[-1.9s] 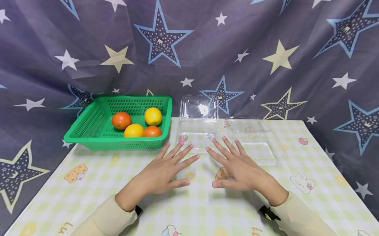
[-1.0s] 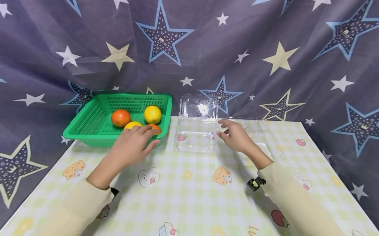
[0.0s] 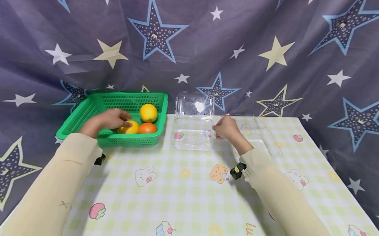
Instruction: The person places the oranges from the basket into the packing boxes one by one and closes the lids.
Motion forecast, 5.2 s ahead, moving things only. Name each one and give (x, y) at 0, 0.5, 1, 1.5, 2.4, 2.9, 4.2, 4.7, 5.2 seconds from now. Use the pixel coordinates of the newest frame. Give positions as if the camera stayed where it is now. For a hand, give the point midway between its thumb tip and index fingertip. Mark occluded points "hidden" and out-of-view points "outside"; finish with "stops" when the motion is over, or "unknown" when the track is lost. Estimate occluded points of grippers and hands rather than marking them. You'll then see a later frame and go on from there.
yellow citrus fruit: (130, 128) (130, 127) (132, 125) (133, 112) (182, 109) (192, 127) (191, 132) (188, 132) (188, 132)
left hand: (130, 122) (131, 126) (133, 126) (133, 113) (181, 111) (192, 127) (189, 126) (168, 116) (149, 117)

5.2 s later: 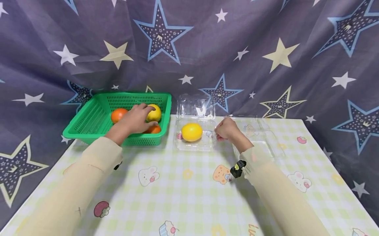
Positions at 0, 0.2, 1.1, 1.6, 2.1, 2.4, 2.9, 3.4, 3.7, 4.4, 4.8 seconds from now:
orange: (154, 130) (154, 130) (149, 127) (147, 121) (157, 106) (176, 108) (202, 122) (207, 129) (207, 130) (210, 133) (211, 136)
left hand: (153, 117) (152, 119) (147, 126) (147, 124) (158, 110) (176, 111) (201, 124) (204, 130) (205, 130) (209, 132) (209, 135)

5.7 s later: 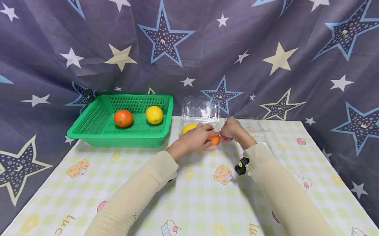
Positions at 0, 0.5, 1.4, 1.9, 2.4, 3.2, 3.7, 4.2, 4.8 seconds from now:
left hand: (211, 139) (209, 129) (188, 114) (185, 112) (182, 107) (182, 96) (182, 106) (180, 119) (181, 128)

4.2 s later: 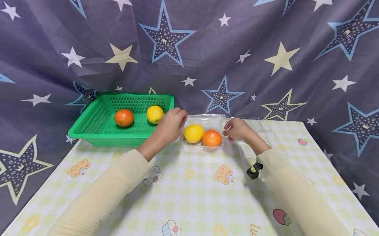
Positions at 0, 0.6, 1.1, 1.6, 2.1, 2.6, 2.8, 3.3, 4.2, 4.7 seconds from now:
left hand: (181, 119) (182, 128) (181, 134) (181, 141) stops
right hand: (219, 131) (221, 128) (217, 137) (216, 144) (216, 145) (216, 147) (216, 146) stops

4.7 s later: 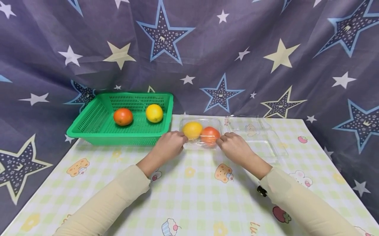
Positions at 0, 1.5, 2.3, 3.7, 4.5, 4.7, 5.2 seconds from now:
yellow citrus fruit: (192, 130) (191, 116) stops
orange: (210, 136) (207, 120) stops
clear plastic clamshell box: (201, 132) (199, 118) stops
clear plastic clamshell box: (256, 139) (256, 139) (256, 139) (255, 140) (251, 142) (250, 144) (246, 145)
left hand: (179, 142) (183, 126) (181, 126) (129, 113) (116, 117) (117, 118) (122, 115)
right hand: (216, 142) (212, 124) (220, 124) (269, 133) (266, 138) (264, 140) (262, 142)

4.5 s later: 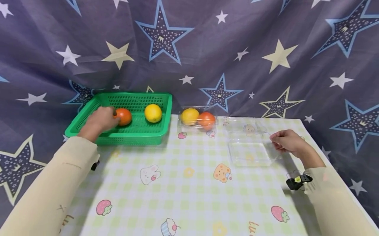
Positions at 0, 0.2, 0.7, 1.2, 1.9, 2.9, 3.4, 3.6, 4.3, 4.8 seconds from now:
orange: (123, 117) (123, 117) (125, 116) (123, 120) (125, 120) (162, 94) (208, 121) (222, 134) (245, 147) (245, 152)
left hand: (115, 117) (115, 118) (120, 115) (118, 118) (124, 120) (163, 96) (207, 124) (220, 135) (244, 149) (244, 153)

